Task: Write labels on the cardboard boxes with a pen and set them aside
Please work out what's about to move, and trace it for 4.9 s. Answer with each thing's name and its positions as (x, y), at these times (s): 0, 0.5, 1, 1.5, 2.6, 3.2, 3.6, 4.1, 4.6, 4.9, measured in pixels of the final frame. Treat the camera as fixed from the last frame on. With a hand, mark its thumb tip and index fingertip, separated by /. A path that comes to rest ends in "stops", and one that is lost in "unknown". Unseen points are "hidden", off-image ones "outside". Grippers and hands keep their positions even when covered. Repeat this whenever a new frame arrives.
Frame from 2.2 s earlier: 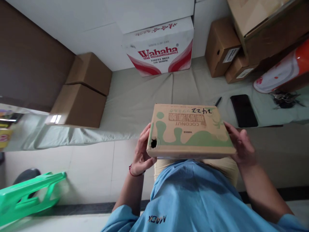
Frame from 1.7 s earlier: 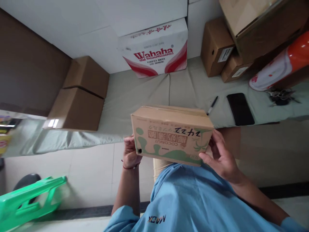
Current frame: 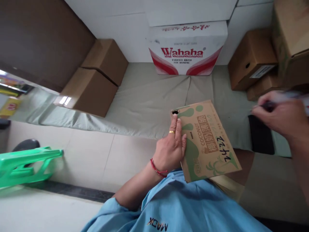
green-printed coconut cardboard box: (205, 140) (201, 143) (199, 144) (200, 144) (199, 143) (199, 143) (199, 143) (198, 143) (201, 140) (202, 141)
black and clear pen: (285, 100) (187, 96) (189, 98) (186, 101) (184, 102) (187, 100) (186, 100) (184, 104) (240, 95) (231, 126)
left hand: (186, 135)/(183, 119) (181, 132)/(183, 122) (178, 135)/(183, 121) (177, 134)/(182, 122) (176, 134)/(183, 122) (176, 133)/(183, 121) (176, 133)/(183, 121) (176, 134)/(183, 122) (179, 137)/(174, 122) (181, 143)/(177, 128)
right hand: (242, 111)/(252, 112) (176, 103)/(178, 105) (181, 106)/(181, 107) (179, 109)/(181, 111) (181, 110)/(182, 112) (182, 105)/(183, 107) (183, 107)/(184, 108) (180, 110)/(182, 112) (234, 90)/(230, 86) (234, 126)/(228, 117)

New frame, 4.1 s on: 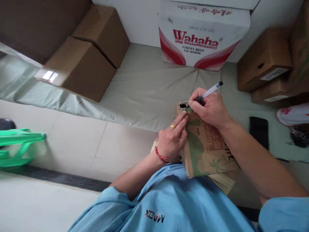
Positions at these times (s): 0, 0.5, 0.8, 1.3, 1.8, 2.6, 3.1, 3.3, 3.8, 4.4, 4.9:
green-printed coconut cardboard box: (206, 140) (209, 137) (210, 138) (207, 136) (211, 132) (224, 128) (224, 129) (224, 130) (218, 126) (214, 126) (211, 128)
black and clear pen: (205, 95) (262, 94) (237, 126) (240, 122) stops
black smartphone: (259, 133) (259, 133) (259, 133) (259, 132) (250, 126) (220, 104) (219, 107) (219, 106) (284, 127) (253, 129) (271, 134)
left hand: (182, 128)/(191, 116) (185, 132)/(182, 115) (187, 138)/(185, 123) (189, 134)/(187, 118) (191, 127)/(193, 113) (195, 118)/(199, 108) (196, 119)/(199, 109) (195, 119)/(197, 109) (195, 119)/(195, 103) (186, 143)/(182, 133) (192, 148)/(190, 132)
right hand: (190, 103)/(192, 106) (248, 89)/(243, 84) (235, 126)/(230, 117) (244, 135)/(264, 140) unknown

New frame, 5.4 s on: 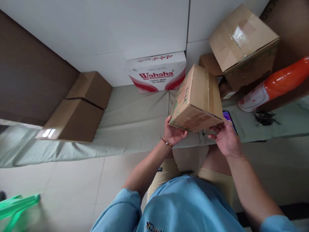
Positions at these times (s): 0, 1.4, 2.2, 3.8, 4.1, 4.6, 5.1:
green-printed coconut cardboard box: (198, 100) (198, 84) (203, 87) stops
long plain cardboard box: (72, 121) (72, 121) (72, 121) (95, 122) (159, 136) (184, 134) (188, 133)
left hand: (171, 116)/(183, 118) (188, 105)/(187, 101) (190, 101)/(187, 90) (97, 140)/(78, 134) (139, 158)/(132, 135) (170, 147)/(159, 123) (154, 144)/(156, 138)
right hand: (229, 121)/(217, 119) (208, 97)/(211, 92) (213, 100)/(216, 97) (188, 135)/(184, 135) (198, 133)/(192, 132) (208, 152)/(204, 147) (216, 140)/(211, 146)

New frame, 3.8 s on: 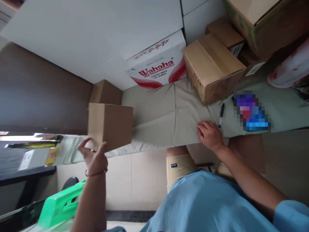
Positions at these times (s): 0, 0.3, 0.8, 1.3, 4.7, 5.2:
long plain cardboard box: (110, 126) (167, 133) (194, 128) (198, 128) (186, 130) (176, 125)
left hand: (112, 143)/(97, 139) (147, 159)/(140, 136) (178, 146)/(163, 121) (159, 144)/(162, 137) (138, 158)/(141, 161) (132, 156)/(143, 142)
right hand: (200, 129)/(196, 129) (210, 126)/(204, 125) (225, 148)/(221, 142) (235, 135)/(228, 141) (209, 138)/(206, 130) unknown

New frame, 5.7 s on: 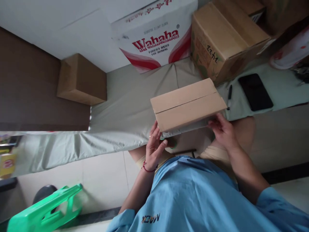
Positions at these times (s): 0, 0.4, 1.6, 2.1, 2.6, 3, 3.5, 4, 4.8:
long plain cardboard box: (188, 106) (174, 111) (206, 119) (195, 122) (194, 130) (197, 119) (201, 130) (201, 119) (184, 130)
left hand: (165, 142)/(157, 128) (152, 139)/(146, 124) (194, 181)/(197, 161) (166, 150)/(155, 128) (163, 147)/(159, 130) (158, 152)/(152, 135) (169, 152)/(159, 140) (157, 148)/(159, 132) (159, 148)/(146, 144)
right hand: (208, 123)/(207, 119) (212, 133)/(205, 124) (236, 126)/(234, 118) (228, 135)/(225, 118) (226, 133)/(217, 119) (223, 138)/(233, 123) unknown

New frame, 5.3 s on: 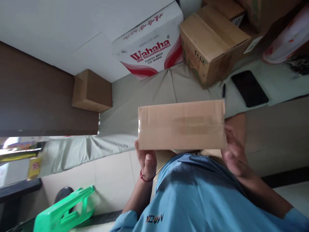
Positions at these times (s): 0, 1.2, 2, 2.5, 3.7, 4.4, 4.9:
black and clear pen: (224, 92) (222, 96) (261, 75) (226, 61) (218, 84) (240, 76) (230, 82)
long plain cardboard box: (182, 126) (162, 105) (160, 91) (178, 119) (178, 122) stops
left hand: (146, 151)/(147, 138) (143, 98)/(147, 93) (165, 113)/(164, 87) (188, 137)/(185, 116) (193, 144)/(186, 114) stops
right hand: (221, 151)/(213, 126) (224, 99)/(217, 92) (233, 79)/(236, 78) (191, 81)/(193, 84) (191, 94)/(191, 103) (206, 86)/(205, 95) (199, 91)/(200, 101)

